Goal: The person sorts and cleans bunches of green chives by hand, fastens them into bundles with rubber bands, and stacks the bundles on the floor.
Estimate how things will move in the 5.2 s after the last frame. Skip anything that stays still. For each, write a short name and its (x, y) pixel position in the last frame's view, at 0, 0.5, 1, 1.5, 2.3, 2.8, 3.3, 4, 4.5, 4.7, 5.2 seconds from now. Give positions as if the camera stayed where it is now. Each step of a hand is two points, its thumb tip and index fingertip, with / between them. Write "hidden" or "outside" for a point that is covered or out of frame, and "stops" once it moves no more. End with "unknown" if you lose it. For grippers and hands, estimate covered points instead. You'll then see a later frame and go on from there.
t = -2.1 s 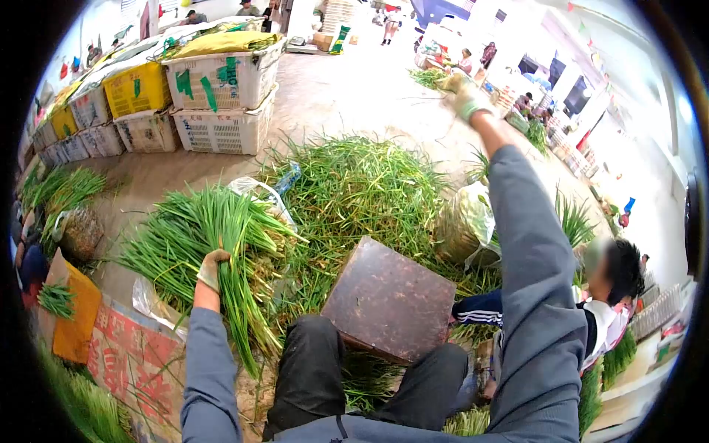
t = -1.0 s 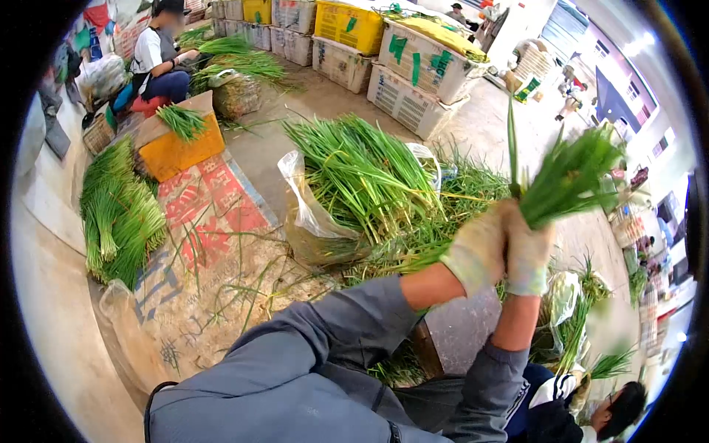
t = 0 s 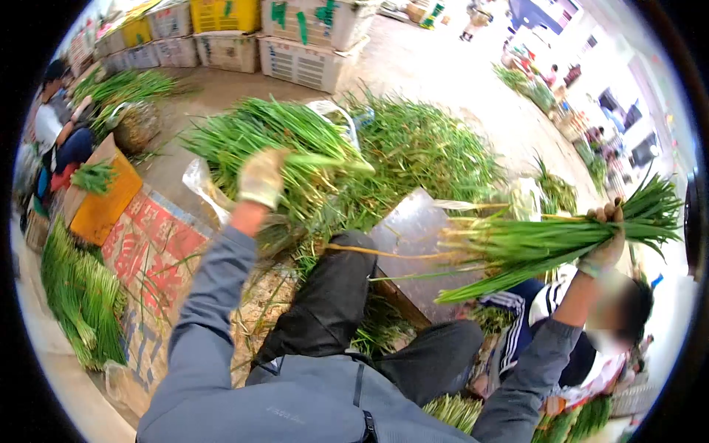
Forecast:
bunch of green chives: (554, 238) (485, 251) (501, 267) (514, 294) (514, 301) (519, 293) (521, 293) (516, 296) (514, 299) (513, 297) (508, 301)
left hand: (272, 165)/(282, 160) (370, 199)/(376, 174) (430, 273)/(441, 244) (394, 295)/(392, 295) (413, 296)/(423, 300) (410, 318)/(404, 279) (368, 297)/(365, 287) (378, 247)/(374, 240) (441, 288)/(452, 275) (450, 299)/(461, 268) (425, 299)/(430, 290)
right hand: (620, 211)/(613, 205) (485, 241)/(490, 232) (491, 260)/(487, 253) (540, 284)/(530, 278) (546, 286)/(538, 281) (546, 275)/(542, 274) (550, 280)/(546, 279) (549, 285)/(547, 284) (550, 286)/(542, 282) (552, 287)/(546, 283) (547, 286)/(539, 282)

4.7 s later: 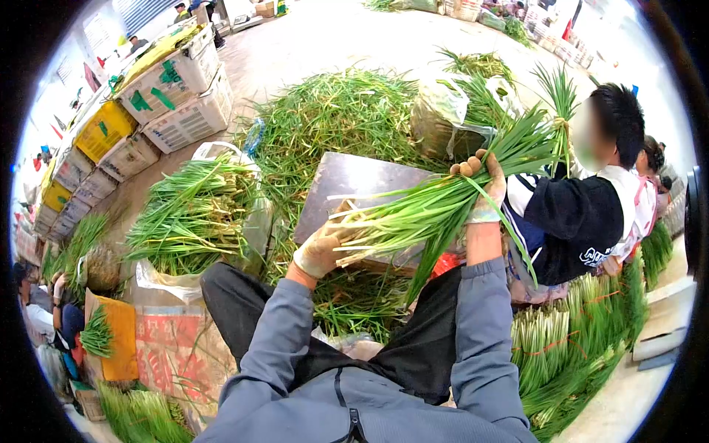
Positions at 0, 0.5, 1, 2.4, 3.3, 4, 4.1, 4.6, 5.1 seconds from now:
bunch of green chives: (452, 195) (447, 204) (442, 205) (469, 219) (244, 189) (220, 194) (217, 192) (228, 208) (215, 213)
left hand: (352, 248)/(362, 205) (352, 258)/(357, 245) (362, 258)/(375, 223) (317, 266)/(312, 263) (252, 181)/(249, 161) (211, 184)/(212, 174) (224, 186)/(223, 174) (203, 192)/(205, 186) (182, 199)/(185, 195)
right hand: (493, 153)/(481, 155) (483, 156)/(470, 158) (484, 156)/(468, 153) (530, 170)/(521, 181) (347, 268)/(353, 262) (304, 231)/(314, 219) (272, 222)/(282, 198) (419, 206)/(407, 218) (383, 258)/(392, 249)

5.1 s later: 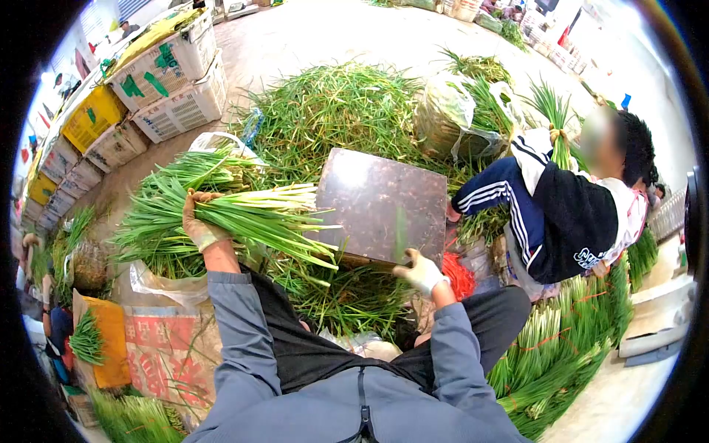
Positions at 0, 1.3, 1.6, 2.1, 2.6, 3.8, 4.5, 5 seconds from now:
left hand: (188, 196)/(192, 191) (200, 194)/(203, 188) (197, 196)/(201, 189) (202, 192)/(210, 186) (195, 197)/(203, 190) (193, 199)/(202, 195) (200, 197)/(211, 193) (190, 200)/(202, 193)
right hand: (401, 259)/(407, 250) (351, 248)/(354, 230) (369, 248)/(372, 245) (315, 258)/(317, 251) (313, 264)/(314, 249) (343, 314)/(343, 310) (298, 268)/(299, 246) (364, 302)/(369, 299)

